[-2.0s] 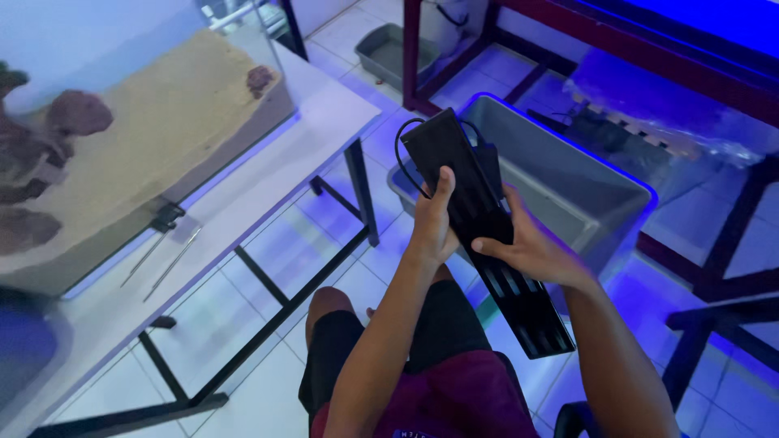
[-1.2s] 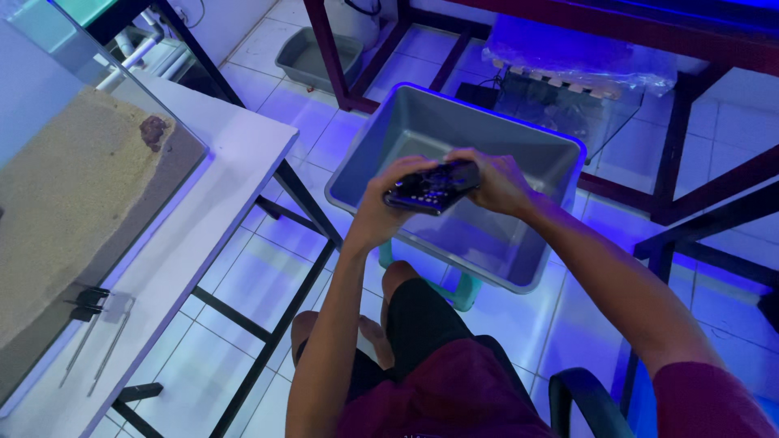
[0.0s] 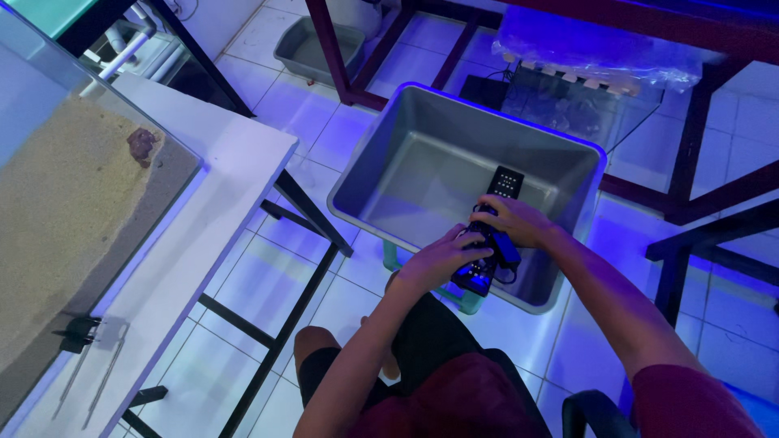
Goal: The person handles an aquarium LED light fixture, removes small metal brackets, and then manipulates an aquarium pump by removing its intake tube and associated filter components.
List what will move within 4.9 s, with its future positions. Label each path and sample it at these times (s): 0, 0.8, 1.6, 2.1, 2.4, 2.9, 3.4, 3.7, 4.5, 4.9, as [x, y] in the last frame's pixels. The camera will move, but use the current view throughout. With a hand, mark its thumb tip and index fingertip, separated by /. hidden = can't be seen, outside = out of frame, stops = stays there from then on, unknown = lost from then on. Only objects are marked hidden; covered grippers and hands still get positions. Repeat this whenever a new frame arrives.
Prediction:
pair of metal wire brackets with black clips: [88, 355] [88, 355] [88, 355] [88, 355] [88, 355] [88, 355] [88, 355] [88, 355] [116, 401] outside
left hand: [464, 273]/[499, 257] [451, 276]/[482, 253] [469, 258]/[484, 240] [486, 249]/[497, 227] [472, 235]/[482, 211] [301, 289]/[297, 262] [136, 424]/[123, 401] outside outside outside
right hand: [483, 229]/[463, 221] [508, 240]/[495, 212] [492, 224]/[513, 215] [491, 221]/[497, 198] [481, 229]/[479, 204] [323, 286]/[311, 256] [159, 378]/[133, 342] [104, 369]/[48, 339] [121, 385]/[79, 397] [149, 433]/outside

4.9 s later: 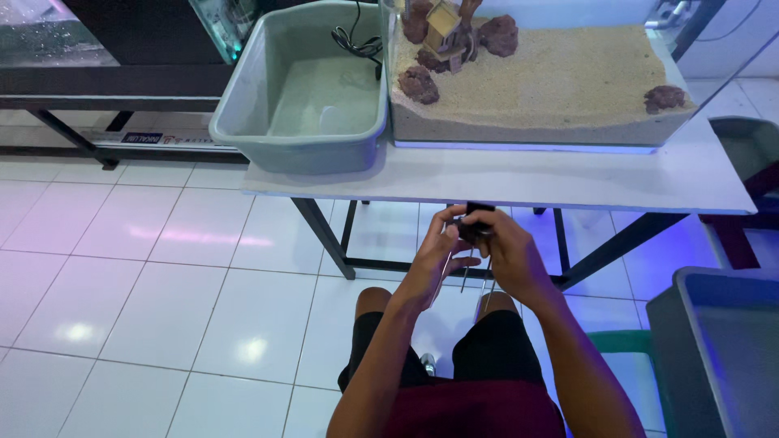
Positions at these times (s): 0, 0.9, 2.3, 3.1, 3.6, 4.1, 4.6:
pair of metal wire brackets with black clips: [470, 238] [445, 247] [455, 256] [477, 272] [472, 264] [467, 266] [490, 271]
left hand: [452, 234]/[465, 215] [433, 231]/[438, 225] [450, 229]/[457, 225] [480, 259]/[483, 247] [490, 274]/[474, 247] [468, 248]/[460, 234] [474, 247]/[491, 239]
right hand: [490, 235]/[468, 226] [466, 258]/[467, 225] [489, 264]/[465, 265] [510, 262]/[485, 265] [500, 259]/[475, 244] [510, 258]/[490, 264] [507, 250]/[503, 256]

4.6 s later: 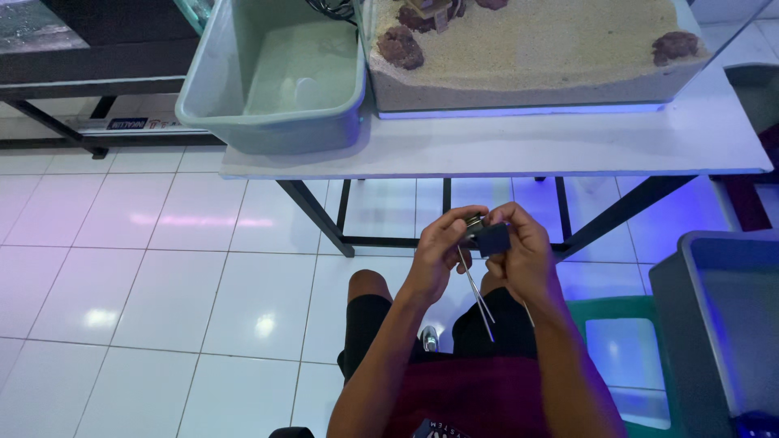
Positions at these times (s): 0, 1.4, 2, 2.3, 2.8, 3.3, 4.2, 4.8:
pair of metal wire brackets with black clips: [482, 251] [488, 229] [498, 231] [494, 230] [480, 216] [538, 212] outside outside
left hand: [464, 227]/[482, 217] [513, 258]/[479, 200] [473, 228]/[481, 212] [472, 230]/[479, 206] [471, 225]/[471, 193] [521, 221]/[536, 183] [753, 310]/outside outside
right hand: [499, 228]/[495, 235] [510, 224]/[505, 193] [503, 216]/[497, 196] [493, 220]/[492, 196] [468, 241]/[484, 187] [510, 259]/[547, 182] [732, 354]/outside outside

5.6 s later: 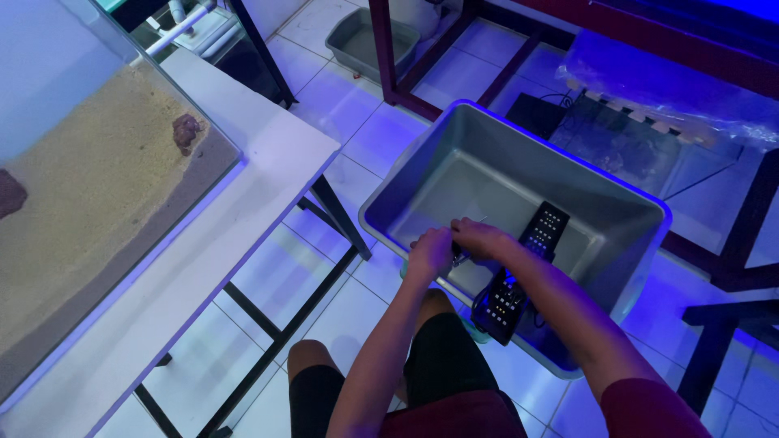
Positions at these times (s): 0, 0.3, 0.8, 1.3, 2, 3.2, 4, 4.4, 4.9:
left hand: [452, 258]/[453, 250] [453, 247]/[450, 240] [452, 226]/[455, 209] [383, 300]/[397, 259] [205, 403]/[223, 351] outside outside outside outside
right hand: [472, 255]/[450, 244] [473, 258]/[447, 236] [455, 233]/[455, 200] [408, 321]/[407, 271] [248, 411]/[237, 356] outside outside outside outside

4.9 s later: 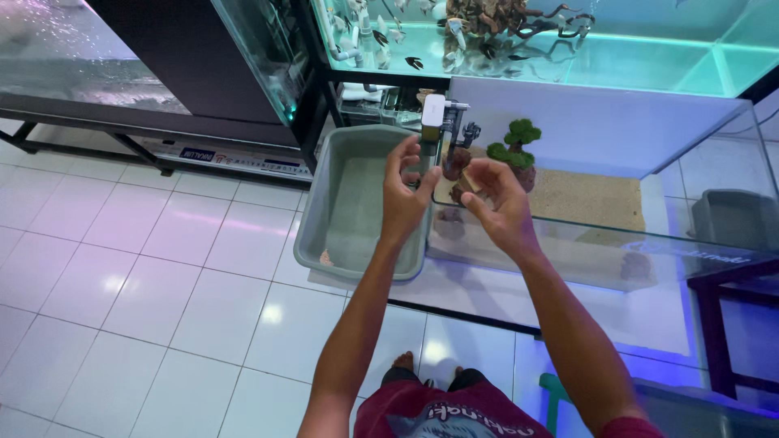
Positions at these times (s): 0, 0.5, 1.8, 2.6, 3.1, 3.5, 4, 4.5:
aquarium filter pump with white lid: [436, 122] [436, 122] [434, 140] [444, 237] [433, 280] [441, 307] [438, 337] [441, 321]
small gray skimmer tube piece: [470, 131] [470, 131] [487, 157] [490, 259] [468, 304] [470, 350] [482, 383] [486, 359]
left hand: [439, 176]/[414, 143] [443, 147]/[428, 92] [426, 175]/[409, 107] [441, 264]/[433, 218] [430, 314]/[427, 277] [434, 348]/[433, 314] [432, 384]/[431, 350] [449, 380]/[428, 341]
right hand: [462, 202]/[475, 166] [448, 147]/[460, 91] [445, 177]/[455, 99] [461, 264]/[474, 212] [448, 314]/[461, 275] [470, 342]/[461, 312] [479, 409]/[482, 363] [482, 381]/[478, 369]

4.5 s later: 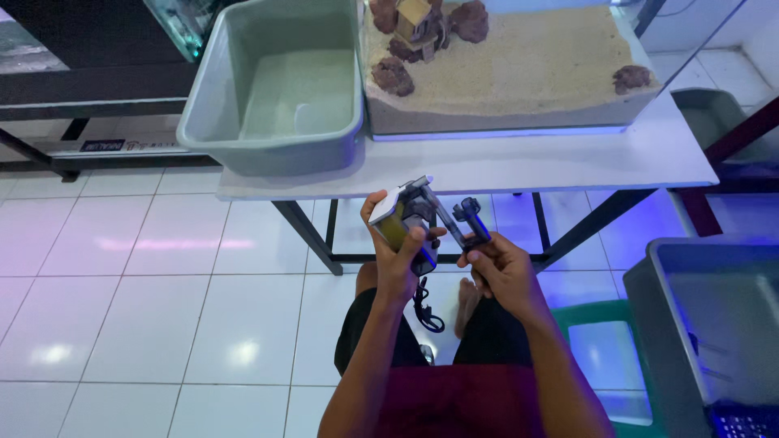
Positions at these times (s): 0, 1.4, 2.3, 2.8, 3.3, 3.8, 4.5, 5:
aquarium filter pump with white lid: [407, 223] [427, 196] [443, 200] [440, 193] [434, 192] [430, 188] [427, 189] [422, 189]
small gray skimmer tube piece: [470, 214] [481, 204] [512, 161] [518, 157] [511, 156] [511, 156] [510, 152] [509, 139]
left hand: [420, 232]/[382, 198] [455, 219]/[411, 176] [470, 218]/[433, 184] [469, 212]/[430, 179] [459, 209]/[422, 179] [451, 202]/[414, 173] [449, 205]/[411, 177] [444, 205]/[407, 176]
right hand: [472, 259]/[463, 246] [478, 228]/[479, 211] [507, 183]/[519, 176] [508, 179]/[526, 175] [505, 180]/[528, 170] [507, 183]/[528, 168] [506, 176]/[523, 178] [502, 164]/[519, 167]

